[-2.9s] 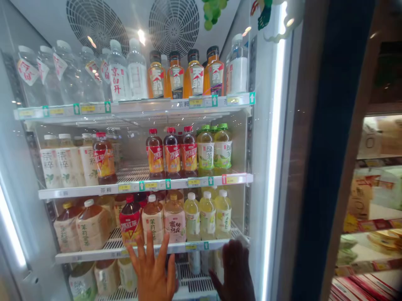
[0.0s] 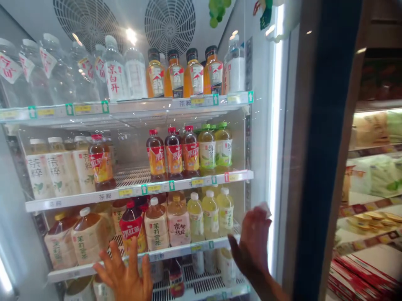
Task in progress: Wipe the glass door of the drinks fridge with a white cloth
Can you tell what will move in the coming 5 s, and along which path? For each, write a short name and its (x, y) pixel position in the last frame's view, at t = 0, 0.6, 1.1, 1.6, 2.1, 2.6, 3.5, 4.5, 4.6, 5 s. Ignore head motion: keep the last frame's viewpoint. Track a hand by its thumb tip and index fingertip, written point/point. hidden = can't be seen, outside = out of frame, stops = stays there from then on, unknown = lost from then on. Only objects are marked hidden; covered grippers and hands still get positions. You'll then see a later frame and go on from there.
folded white cloth: (261, 215) (177, 255) (112, 268) (64, 184) (69, 164) (142, 167) (219, 168) (101, 169) (80, 197) (54, 169)
left hand: (145, 255)/(136, 244) (99, 284)/(76, 275) (44, 285)/(13, 274) (30, 277)/outside (27, 217)/outside (120, 202)/(106, 175) (210, 194)/(214, 165) (73, 215)/(54, 191) (59, 218)/(34, 194) (32, 225)/outside
right hand: (227, 240)/(247, 223) (164, 273)/(165, 249) (108, 290)/(92, 271) (47, 248)/(26, 219) (75, 219)/(50, 174) (151, 214)/(128, 175) (231, 210)/(220, 166) (109, 219)/(81, 180) (96, 234)/(62, 201) (55, 228)/(20, 189)

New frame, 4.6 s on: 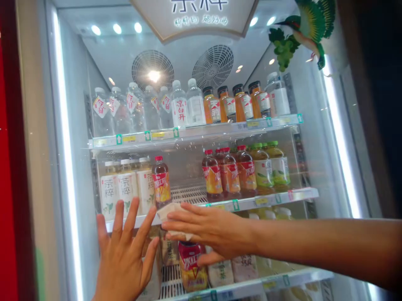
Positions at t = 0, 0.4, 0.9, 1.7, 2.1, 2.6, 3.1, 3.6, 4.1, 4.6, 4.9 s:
folded white cloth: (171, 215) (147, 186) (199, 232) (339, 273) (359, 272) (292, 227) (224, 266) (199, 296) (247, 197) (347, 140) (326, 117)
left hand: (160, 238)/(156, 210) (128, 246)/(115, 219) (161, 260)/(154, 237) (257, 279)/(264, 256) (254, 282)/(257, 258) (213, 294)/(215, 268) outside/(153, 279) outside/(121, 290) (197, 261)/(183, 236) (295, 212)/(318, 182) (279, 194)/(293, 163)
right hand: (193, 258)/(164, 219) (152, 250)/(129, 206) (204, 292)/(187, 239) (308, 288)/(319, 254) (316, 285)/(336, 257) (266, 276)/(287, 245) outside/(204, 273) outside/(177, 287) (230, 243)/(240, 208) (303, 191)/(327, 152) (302, 170)/(296, 132)

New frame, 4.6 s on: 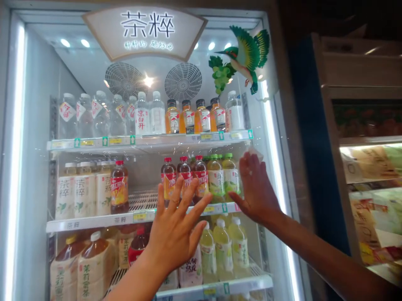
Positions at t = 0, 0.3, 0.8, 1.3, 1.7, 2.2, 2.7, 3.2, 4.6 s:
folded white cloth: (253, 161) (236, 140) (149, 135) (52, 141) (74, 209) (178, 167) (231, 257) outside (134, 269)
left hand: (201, 221)/(212, 195) (194, 204)/(201, 178) (120, 183)/(106, 152) (43, 194)/(15, 161) (42, 260)/(19, 230) (80, 249)/(62, 222) (182, 282)/(181, 258) outside outside/(39, 299)
right hand: (223, 203)/(239, 170) (216, 184)/(220, 150) (144, 175)/(140, 137) (59, 173)/(47, 141) (65, 268)/(52, 221) (154, 210)/(166, 177) (213, 296)/(223, 261) outside outside/(110, 282)

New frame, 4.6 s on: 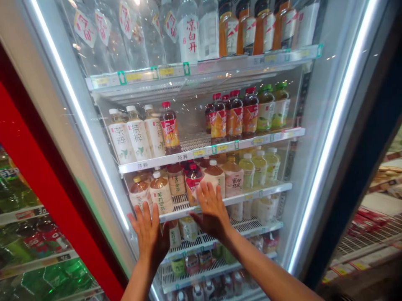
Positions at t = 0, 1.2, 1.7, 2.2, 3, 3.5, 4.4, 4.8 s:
folded white cloth: (209, 186) (290, 169) (268, 135) (185, 145) (156, 96) outside (332, 18) (286, 108)
left hand: (165, 221)/(156, 208) (265, 207)/(272, 192) (240, 182)/(248, 162) (169, 156)/(161, 129) (148, 121)/(129, 72) (214, 77)/(219, 9) (289, 82)/(324, 22) (277, 119)/(292, 82)
right hand: (189, 216)/(197, 195) (267, 194)/(285, 171) (253, 174)/(268, 149) (195, 177)/(180, 140) (174, 137)/(149, 97) (224, 74)/(221, 16) (305, 85)/(315, 28) (283, 143)/(293, 97)

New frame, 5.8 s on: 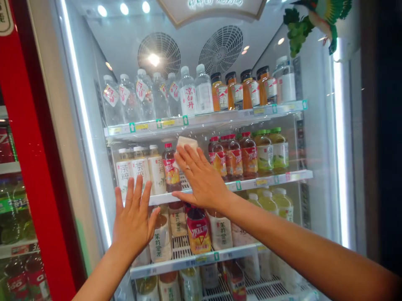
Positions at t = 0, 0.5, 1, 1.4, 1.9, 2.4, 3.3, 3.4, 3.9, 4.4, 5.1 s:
folded white cloth: (187, 148) (222, 209) (267, 252) (311, 255) (321, 246) (278, 223) (224, 224) (221, 224) (278, 239) (327, 245) (301, 222)
left hand: (157, 207)/(149, 184) (192, 263)/(183, 238) (222, 257)/(219, 235) (238, 262)/(229, 245) (237, 266)/(227, 250) (206, 263)/(202, 245) (164, 277)/(160, 260) (166, 278)/(161, 261) (201, 285)/(190, 270) (251, 273)/(259, 255) (236, 265)/(243, 247)
right hand: (173, 201)/(177, 161) (199, 240)/(212, 219) (242, 263)/(254, 240) (283, 263)/(298, 240) (287, 254)/(306, 233) (251, 246)/(269, 226) unknown

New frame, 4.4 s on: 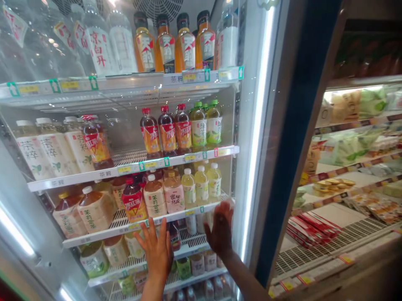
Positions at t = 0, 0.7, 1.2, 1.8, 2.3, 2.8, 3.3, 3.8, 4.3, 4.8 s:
folded white cloth: (225, 207) (202, 193) (141, 184) (88, 220) (105, 231) (163, 200) (231, 157) (227, 141) (120, 142) (17, 78)
left hand: (164, 233)/(164, 221) (152, 229)/(150, 216) (102, 231)/(94, 216) (60, 244)/(40, 230) (69, 236)/(51, 221) (130, 214)/(123, 199) (169, 200)/(168, 185) (159, 197)/(157, 181) (93, 178)/(85, 157) (21, 136)/outside
right hand: (206, 219)/(217, 206) (180, 212)/(193, 197) (120, 204)/(128, 188) (70, 240)/(66, 221) (91, 246)/(86, 229) (148, 218)/(152, 197) (206, 182)/(223, 162) (196, 172)/(216, 148) (119, 190)/(106, 148) (40, 143)/outside

